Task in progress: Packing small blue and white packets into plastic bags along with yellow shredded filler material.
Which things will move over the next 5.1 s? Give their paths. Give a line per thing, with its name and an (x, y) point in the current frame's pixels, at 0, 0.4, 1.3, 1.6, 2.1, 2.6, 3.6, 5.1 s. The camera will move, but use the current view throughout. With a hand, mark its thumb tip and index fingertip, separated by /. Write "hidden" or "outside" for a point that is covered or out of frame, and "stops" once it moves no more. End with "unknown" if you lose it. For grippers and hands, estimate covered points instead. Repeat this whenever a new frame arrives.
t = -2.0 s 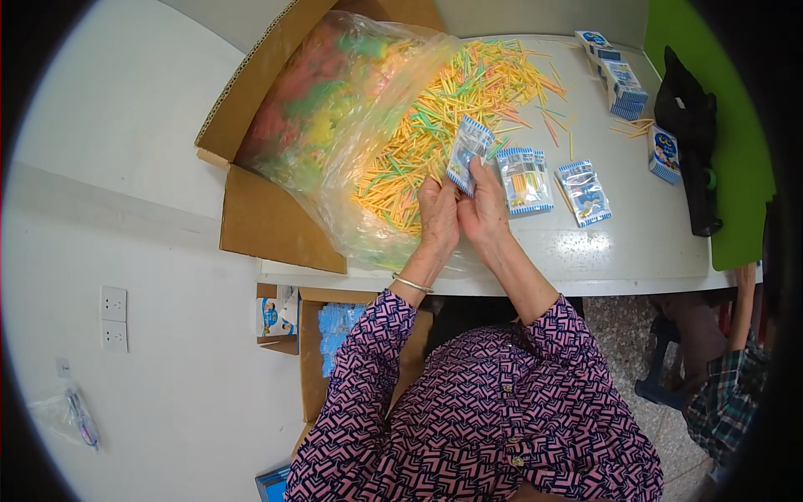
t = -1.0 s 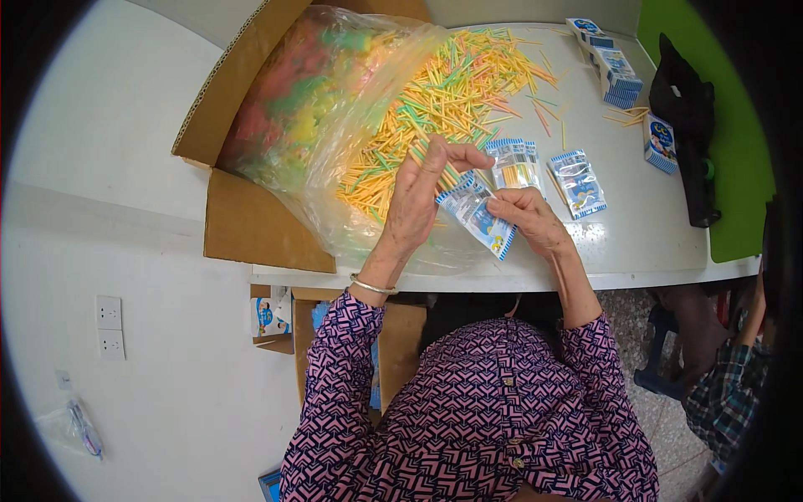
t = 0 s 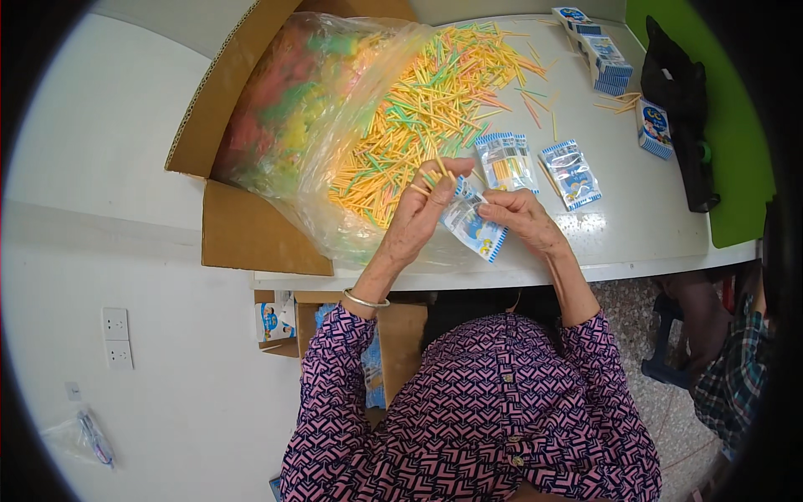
blue and white packet: (474, 220) (465, 203) (522, 189) (500, 192) (482, 209) (494, 214) (524, 190) (505, 162)
blue and white packet: (570, 174) (570, 174) (570, 174) (570, 174) (570, 174) (570, 174) (570, 174) (496, 212)
bunch of yellow and colored sticks: (437, 182) (469, 207) (521, 189) (500, 199) (484, 216) (492, 223) hidden hidden
left hand: (449, 177)/(463, 164) (461, 202)/(458, 174) (424, 224)/(431, 211) (422, 225)/(431, 218) (440, 146)/(431, 117) (488, 195)/(487, 187) (516, 180)/(509, 170) (376, 185)/(373, 170)
right hand: (482, 210)/(477, 222) (484, 202)/(473, 204) (519, 190)/(513, 190) (504, 201)/(497, 200) (487, 216)/(481, 219) (494, 223)/(486, 220) (530, 189)/(536, 164) (508, 205)/(514, 211)

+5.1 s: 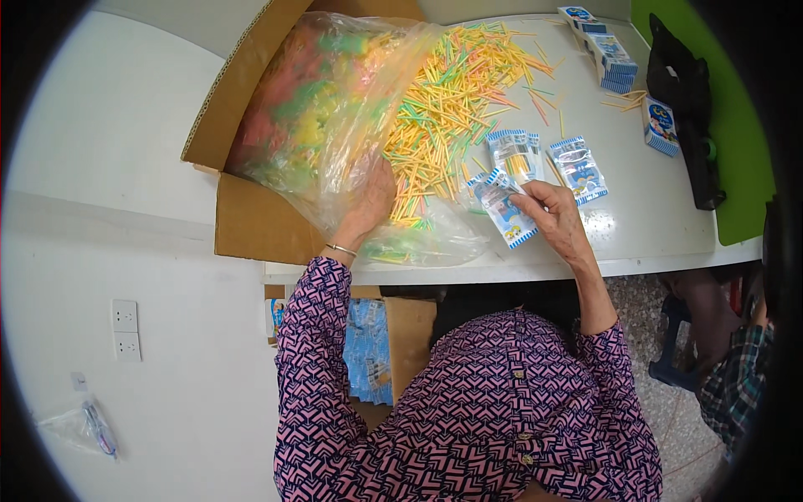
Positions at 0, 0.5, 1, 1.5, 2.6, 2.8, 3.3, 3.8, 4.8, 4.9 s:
blue and white packet: (504, 207) (502, 207) (492, 169) (435, 136) (621, 80) (519, 106) (448, 134) (452, 158) (486, 205) (486, 207)
bunch of yellow and colored sticks: hidden hidden (373, 154) (390, 139) (415, 166) (412, 155) (420, 164) (398, 154) (444, 168) (445, 169)
left hand: (387, 181)/(384, 166) (388, 177)/(386, 169) (381, 150)/(385, 151) (381, 125)/(392, 126) (403, 146)/(411, 147) (406, 138)/(413, 139) (418, 143)/(418, 141) (377, 131)/(392, 135) (431, 127)/(466, 151) (437, 131)/(461, 152)
right hand: (517, 200)/(522, 207) (514, 200)/(519, 206) (501, 170)/(497, 180) (441, 138)/(433, 134) (623, 82)/(623, 92) (533, 118)/(522, 115) (450, 139)/(439, 141) (466, 153)/(466, 159) (491, 200)/(489, 209) (491, 202)/(487, 211)

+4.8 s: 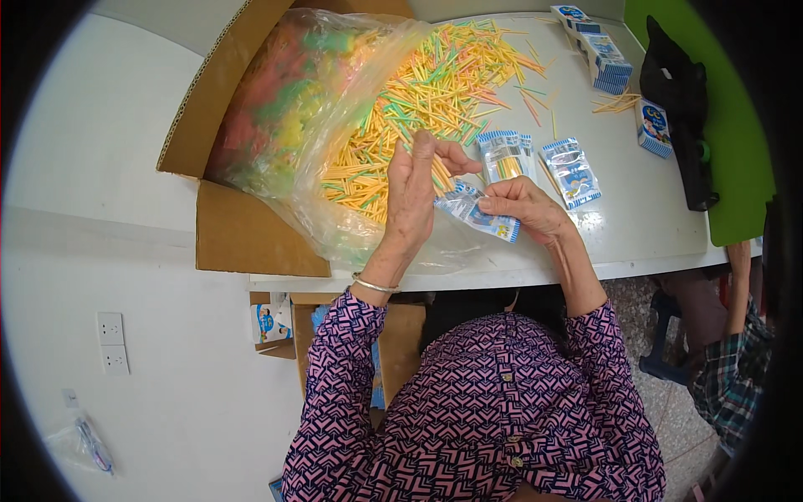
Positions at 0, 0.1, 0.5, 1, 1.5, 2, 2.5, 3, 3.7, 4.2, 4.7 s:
blue and white packet: (479, 212) (479, 215) (481, 217) (479, 226) (477, 226) (475, 235) (474, 240) (478, 239) (443, 195) (446, 188) (463, 193)
bunch of yellow and colored sticks: (434, 173) (435, 174) (437, 176) (427, 182) (426, 182) (424, 187) (425, 191) (436, 198) (449, 205) (456, 197) (470, 201)
left hand: (420, 130)/(457, 155) (427, 134)/(452, 155) (428, 142)/(448, 160) (416, 153)/(438, 161) (409, 151)/(433, 160) (408, 157)/(432, 168) (415, 166)/(438, 174) (431, 177)/(450, 184) (429, 184)/(428, 167) (451, 182)/(431, 148) (469, 187)/(454, 151)
right hand: (483, 205)/(480, 214) (482, 207)/(478, 216) (483, 209)/(479, 218) (483, 218)/(478, 226) (479, 223)/(477, 233) (482, 227)/(479, 235) (481, 235)/(477, 238) (482, 236)/(483, 247) (453, 194)/(445, 190) (456, 202)/(447, 199) (470, 210)/(461, 206)

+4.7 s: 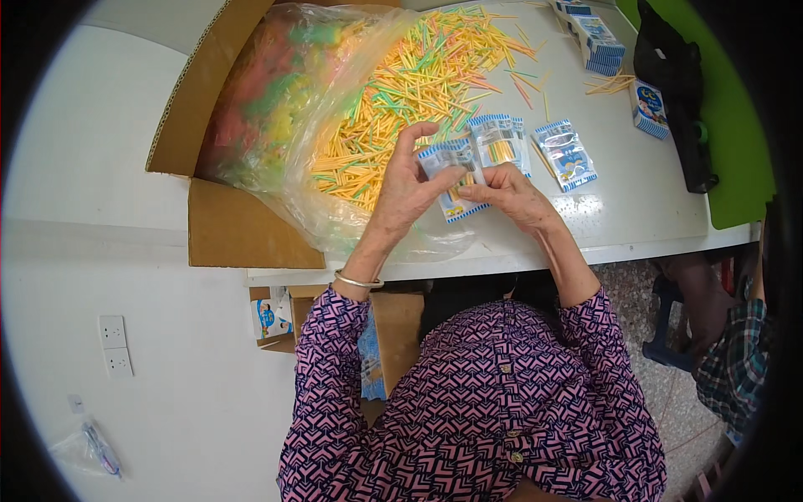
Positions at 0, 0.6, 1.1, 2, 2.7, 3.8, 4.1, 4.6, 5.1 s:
blue and white packet: (454, 178) (516, 159) (544, 161) (533, 176) (546, 180) (494, 210) (491, 212) (486, 206) (484, 212)
bunch of yellow and colored sticks: (462, 186) (516, 163) (545, 170) (534, 186) (546, 189) (496, 215) (493, 218) (490, 213) (487, 219)
small bunch of yellow and green sticks: hidden hidden hidden hidden hidden (475, 144) (473, 152) (454, 156) (462, 163)
left hand: (460, 172)/(443, 135) (425, 199)/(431, 172) (445, 172)/(444, 168) (419, 199)/(419, 192) (474, 207)/(484, 195) (484, 156)/(471, 101) (479, 165)/(477, 121) (455, 164)/(445, 133) (466, 172)/(462, 148)
right hand: (463, 195)/(454, 191) (522, 165)/(512, 169) (546, 174)/(538, 167) (538, 187)/(527, 183) (548, 191)/(538, 187) (503, 216)/(491, 217) (498, 218)/(488, 220) (496, 212)/(485, 204) (494, 211)/(485, 207)

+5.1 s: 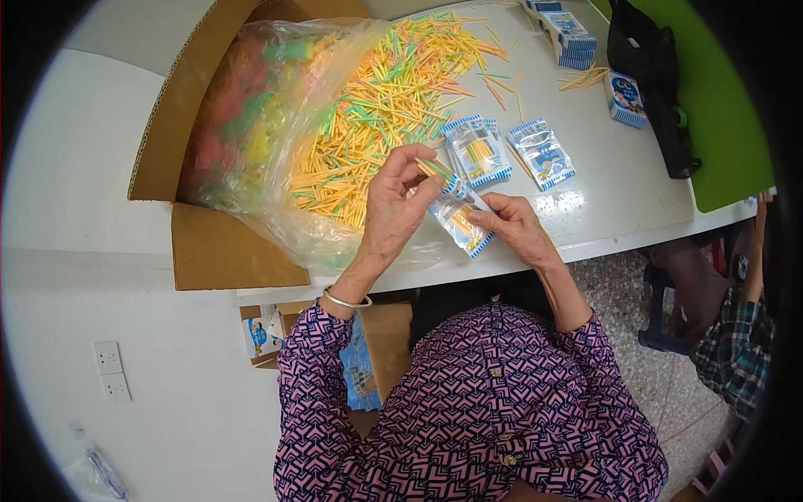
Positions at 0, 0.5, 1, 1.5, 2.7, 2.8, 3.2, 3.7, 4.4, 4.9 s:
blue and white packet: (462, 218) (459, 209) (473, 180) (454, 154) stops
blue and white packet: (542, 153) (542, 153) (542, 153) (543, 146) (459, 236) (459, 239) (414, 238) (406, 263) (404, 259) (394, 130)
bunch of yellow and colored sticks: (465, 225) (464, 219) (476, 188) hidden hidden hidden hidden hidden hidden hidden
left hand: (440, 180)/(435, 157) (463, 193)/(461, 160) (476, 167)/(467, 137) (453, 145)/(439, 124) (445, 218)/(443, 215) (443, 218)/(441, 212) (344, 172)/(344, 157) (310, 193)/(314, 175) (313, 179)/(309, 174) (368, 172)/(383, 179)
right hand: (472, 217)/(463, 213) (475, 205)/(459, 199) (498, 184)/(490, 176) (555, 156)/(563, 150) (468, 223)/(471, 219) (466, 223)/(470, 221) (436, 232)/(443, 228) (418, 260)/(423, 254) (417, 255)/(424, 251) (405, 132)/(400, 146)

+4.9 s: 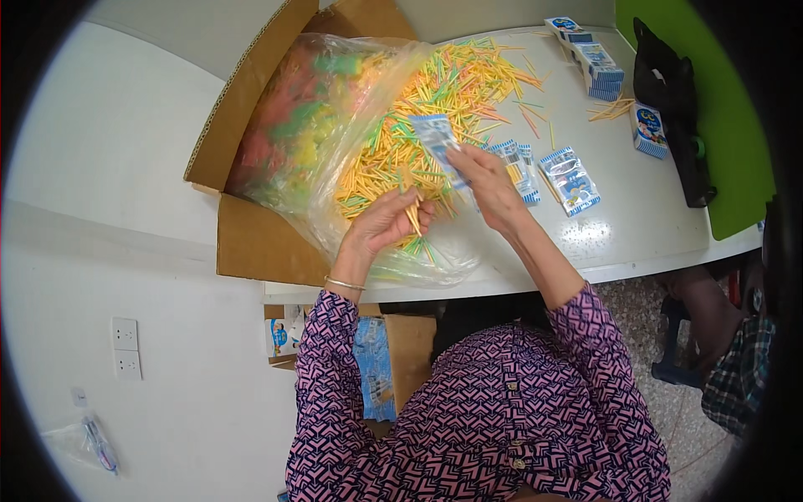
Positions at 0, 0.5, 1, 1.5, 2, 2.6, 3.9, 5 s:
blue and white packet: (440, 149) (405, 159) (461, 180) (456, 206) (457, 212) (459, 207) (458, 206) (531, 169)
bunch of yellow and colored sticks: (413, 211) (418, 214) (407, 185) (392, 164) (411, 172) (429, 174) (464, 211) (532, 177)
left hand: (410, 187)/(423, 194) (425, 187)/(436, 194) (406, 166)/(420, 172) (376, 139)/(397, 147) (398, 148)/(425, 158) (428, 174)/(437, 160) (462, 195)/(456, 165) (447, 225)/(456, 215)
right hand: (448, 152)/(442, 165) (419, 157)/(413, 165) (477, 179)/(477, 191) (472, 205)/(470, 214) (472, 212)/(466, 219) (474, 205)/(470, 212) (465, 218)/(459, 216) (531, 182)/(522, 181)

